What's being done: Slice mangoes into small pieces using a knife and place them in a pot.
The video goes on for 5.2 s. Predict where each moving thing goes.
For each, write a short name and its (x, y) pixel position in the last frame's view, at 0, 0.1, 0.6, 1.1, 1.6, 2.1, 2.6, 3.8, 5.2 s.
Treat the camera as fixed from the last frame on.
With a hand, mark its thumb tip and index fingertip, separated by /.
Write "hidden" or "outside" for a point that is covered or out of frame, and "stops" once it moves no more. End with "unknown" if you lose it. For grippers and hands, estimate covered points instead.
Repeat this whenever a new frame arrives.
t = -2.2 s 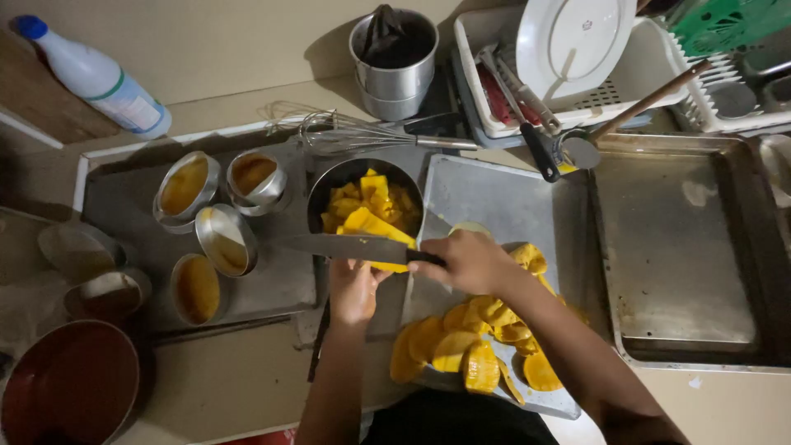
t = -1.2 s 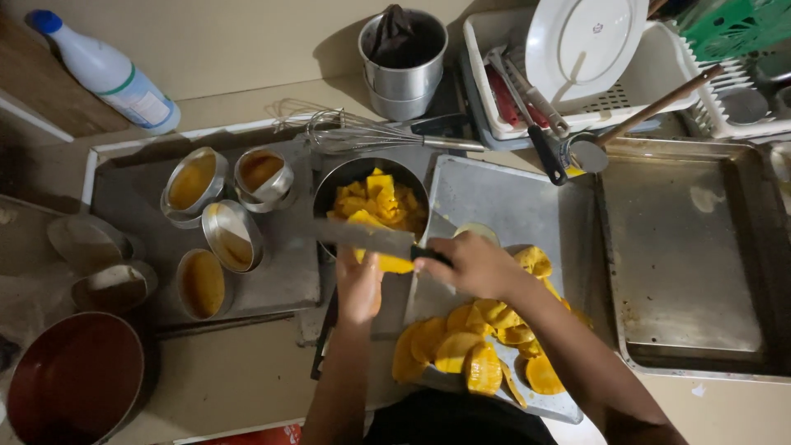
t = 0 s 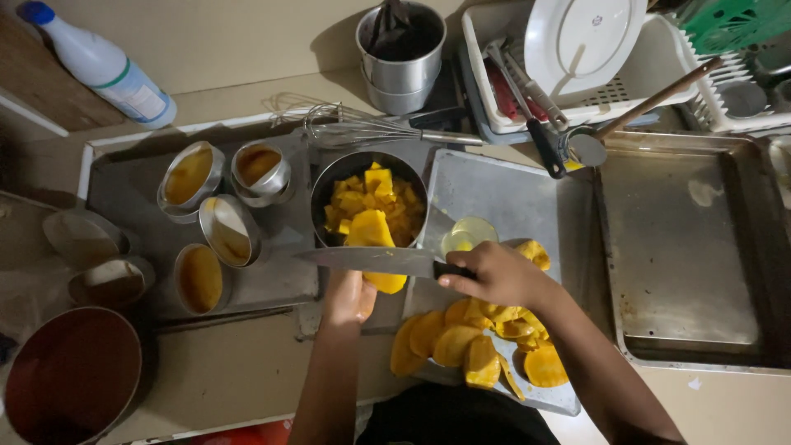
large kitchen knife with black handle: (393, 261) (393, 262) (398, 272) (401, 266) (403, 266) (381, 250) (373, 246) (361, 235) (382, 201)
peeled yellow mango: (376, 248) (375, 249) (363, 241) (366, 244) (370, 246) (364, 240) (365, 243) (378, 255) (392, 262)
left hand: (356, 247)/(369, 237) (359, 249)/(368, 239) (358, 248)/(358, 233) (357, 250)/(358, 236) (356, 245)/(362, 229) (352, 248)/(345, 228) (358, 250)/(350, 229) (373, 257)/(361, 236) (383, 265)/(377, 243)
right hand: (442, 284)/(456, 278) (444, 284)/(458, 280) (448, 291)/(461, 287) (452, 286)/(468, 282) (454, 287)/(469, 283) (427, 277)/(441, 268) (415, 273)/(430, 271) (402, 259)/(416, 266) (415, 231)/(423, 238)

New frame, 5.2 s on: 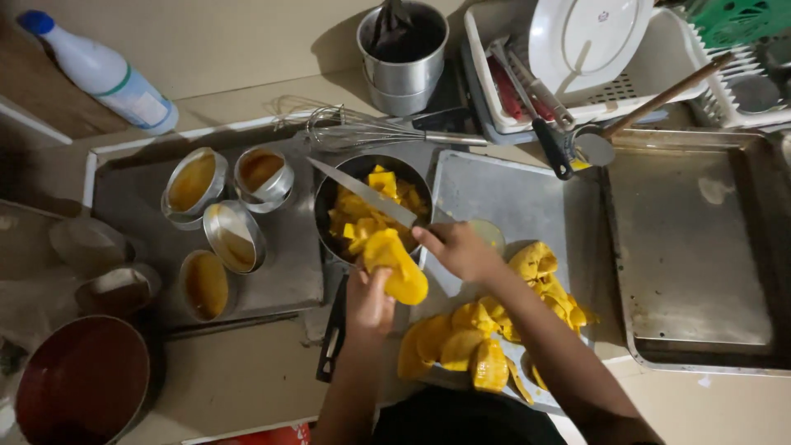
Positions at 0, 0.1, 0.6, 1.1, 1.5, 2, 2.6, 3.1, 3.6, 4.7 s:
large kitchen knife with black handle: (383, 204) (389, 200) (412, 211) (385, 189) (431, 195) (433, 178) (425, 196) (419, 211) (403, 253) (381, 240)
peeled yellow mango: (394, 266) (381, 261) (390, 269) (381, 241) (400, 239) (400, 252) (382, 251) (365, 244) (372, 240) (361, 242)
left hand: (385, 269)/(379, 246) (373, 265)/(373, 246) (376, 269)/(388, 248) (379, 257)/(370, 229) (404, 262)/(396, 243) (394, 265)/(394, 246) (381, 259)/(372, 245) (363, 247)/(356, 234) (362, 236)/(366, 219) (351, 237)/(364, 228)
right hand: (417, 234)/(426, 241) (425, 231)/(432, 239) (402, 236)/(389, 227) (394, 266)/(411, 257) (415, 247)/(420, 257) (419, 242)/(419, 238) (405, 256)/(406, 265) (435, 255)/(430, 267) (451, 283)/(467, 284) (431, 260)/(442, 270)

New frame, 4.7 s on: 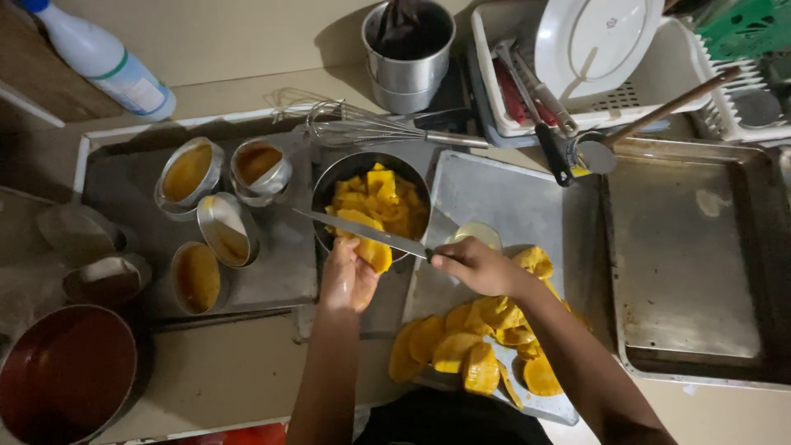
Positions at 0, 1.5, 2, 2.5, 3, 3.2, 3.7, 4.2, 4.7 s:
large kitchen knife with black handle: (384, 239) (387, 229) (393, 249) (394, 244) (353, 236) (369, 199) (389, 243) (373, 242) (373, 231)
peeled yellow mango: (363, 240) (401, 266) (376, 244) (384, 244) (390, 256) (399, 257) (377, 241) (391, 248) (409, 267)
left hand: (354, 234)/(367, 226) (397, 265)/(407, 248) (366, 242)/(376, 238) (379, 245)/(380, 236) (389, 257)/(381, 241) (403, 266)/(393, 247) (372, 243)/(373, 233) (401, 254)/(396, 241) (417, 270)/(392, 246)
right hand: (434, 261)/(445, 271) (434, 248)/(442, 250) (438, 265)/(452, 268) (438, 262)/(456, 264) (393, 256)/(417, 247) (399, 217)/(424, 224) (437, 259)/(448, 262) (415, 260)/(432, 253) (415, 247)/(433, 244)

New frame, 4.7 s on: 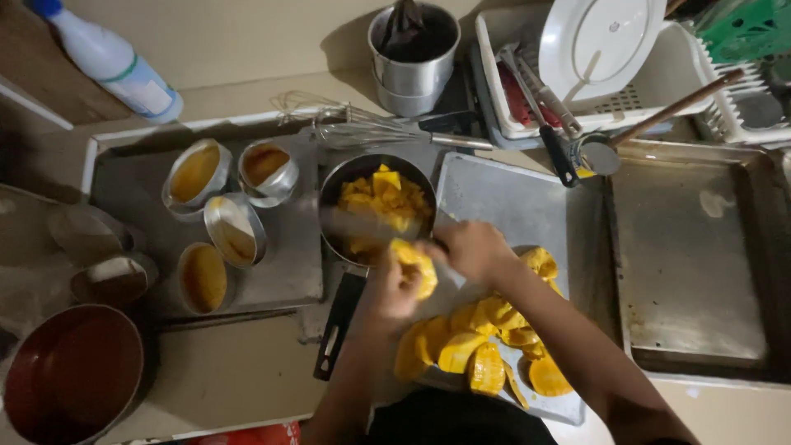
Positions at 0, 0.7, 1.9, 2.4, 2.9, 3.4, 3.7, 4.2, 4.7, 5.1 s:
large kitchen knife with black handle: (377, 231) (368, 229) (357, 193) (368, 173) (387, 202) (420, 205) (415, 206) (437, 195) (449, 207) (403, 243)
peeled yellow mango: (412, 268) (383, 244) (398, 260) (389, 255) (378, 241) (388, 251) (409, 266) (393, 242) (387, 239) (373, 228)
left hand: (420, 271)/(395, 247) (390, 251)/(381, 236) (395, 263)/(394, 252) (385, 259)/(386, 240) (370, 245)/(377, 225) (391, 252)/(395, 241) (413, 275)/(414, 265) (394, 245)/(391, 237) (390, 244)/(391, 238) (361, 221)/(379, 223)
right hand: (419, 249)/(437, 245) (409, 245)/(423, 247) (394, 234)/(403, 224) (398, 219)/(406, 218) (394, 247)/(396, 244) (418, 237)/(416, 241) (412, 254)/(413, 233) (420, 238)/(431, 239) (420, 242)/(431, 239) (450, 269)/(460, 276)

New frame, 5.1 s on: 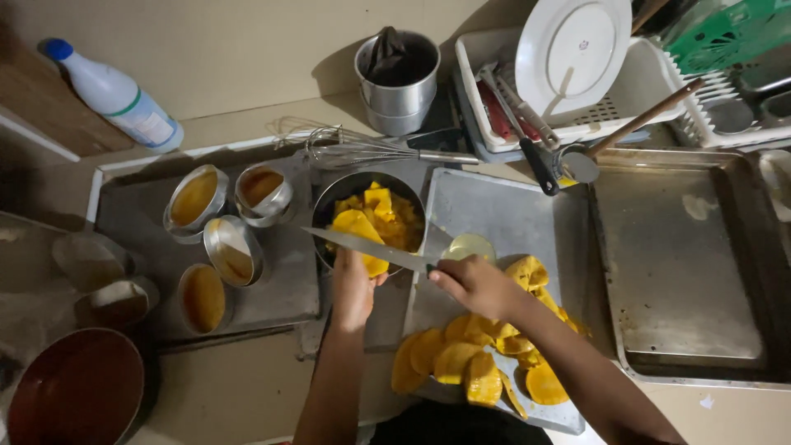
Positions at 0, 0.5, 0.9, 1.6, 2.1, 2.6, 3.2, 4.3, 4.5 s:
large kitchen knife with black handle: (389, 255) (388, 244) (397, 261) (387, 257) (382, 250) (360, 244) (374, 213) (379, 229) (374, 259)
peeled yellow mango: (361, 242) (381, 251) (372, 247) (371, 248) (371, 251) (377, 254) (383, 251) (380, 251) (376, 246)
left hand: (349, 236)/(366, 238) (377, 252)/(381, 243) (359, 248)/(381, 255) (362, 250)/(379, 250) (368, 256)/(374, 246) (376, 260)/(381, 258) (379, 252)/(385, 248) (384, 259)/(377, 253) (384, 260)/(368, 256)
right hand: (434, 276)/(446, 284) (426, 268)/(447, 263) (442, 275)/(456, 272) (429, 274)/(449, 268) (421, 271)/(446, 266) (400, 264)/(423, 257) (417, 234)/(425, 241) (417, 258)/(429, 265) (411, 282)/(431, 282)

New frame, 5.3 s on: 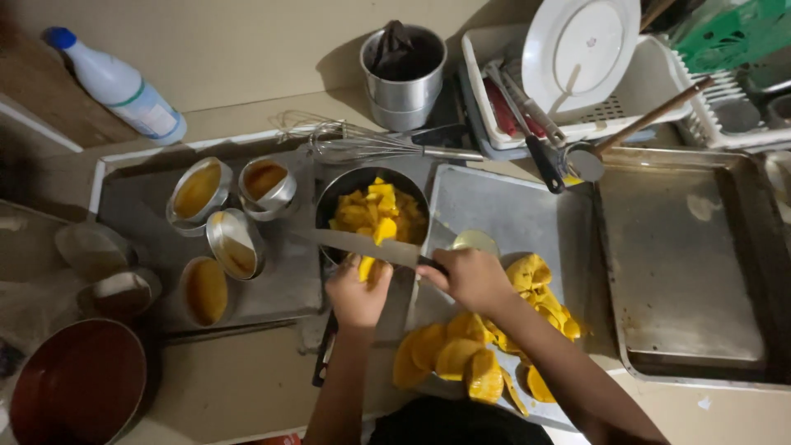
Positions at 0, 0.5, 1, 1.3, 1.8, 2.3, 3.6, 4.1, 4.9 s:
large kitchen knife with black handle: (379, 250) (379, 249) (371, 249) (356, 239) (384, 236) (389, 182) (397, 220) (375, 235) (386, 239)
peeled yellow mango: (376, 250) (381, 254) (372, 266) (370, 261) (364, 258) (371, 249) (364, 252) (384, 259) (380, 251)
left hand: (385, 260)/(368, 247) (392, 267)/(378, 256) (379, 269)/(379, 268) (378, 269)/(374, 264) (369, 271)/(367, 267) (378, 257)/(376, 250) (359, 253)/(369, 242) (375, 256)/(393, 257) (388, 261)/(376, 239)
right hand: (419, 273)/(438, 270) (418, 274)/(434, 267) (412, 266)/(434, 255) (396, 258)/(416, 253) (413, 245)/(426, 266) (397, 246)/(413, 254) (441, 246)/(457, 266) (421, 259)/(429, 261) (429, 260)/(447, 267)

